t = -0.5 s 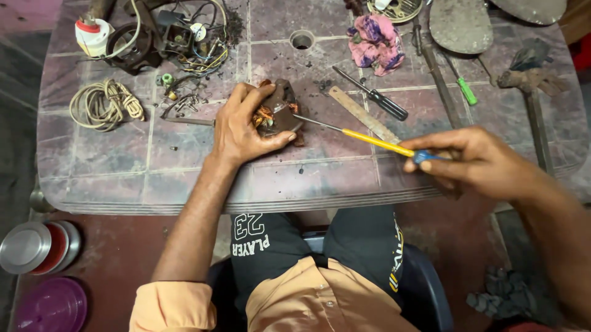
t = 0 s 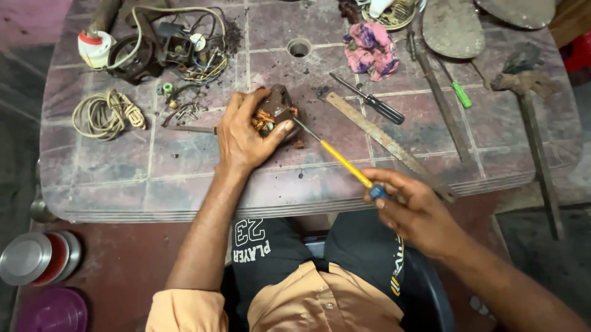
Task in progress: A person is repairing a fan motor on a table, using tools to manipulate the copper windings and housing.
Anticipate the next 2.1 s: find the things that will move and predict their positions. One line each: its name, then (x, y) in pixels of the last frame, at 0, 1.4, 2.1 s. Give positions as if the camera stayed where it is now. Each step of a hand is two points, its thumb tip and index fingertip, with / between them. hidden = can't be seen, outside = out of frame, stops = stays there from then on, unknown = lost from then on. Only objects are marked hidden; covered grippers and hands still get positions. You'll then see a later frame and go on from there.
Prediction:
fan motor stator with copper windings: (276, 113) (262, 100) (267, 105)
long yellow screwdriver with blue handle: (349, 167) (315, 162) (312, 147)
left hand: (291, 124)/(266, 90) (277, 102)/(248, 86) (291, 126)/(249, 84)
right hand: (380, 203)/(369, 172) (322, 206)/(327, 173) (319, 187)/(327, 174)

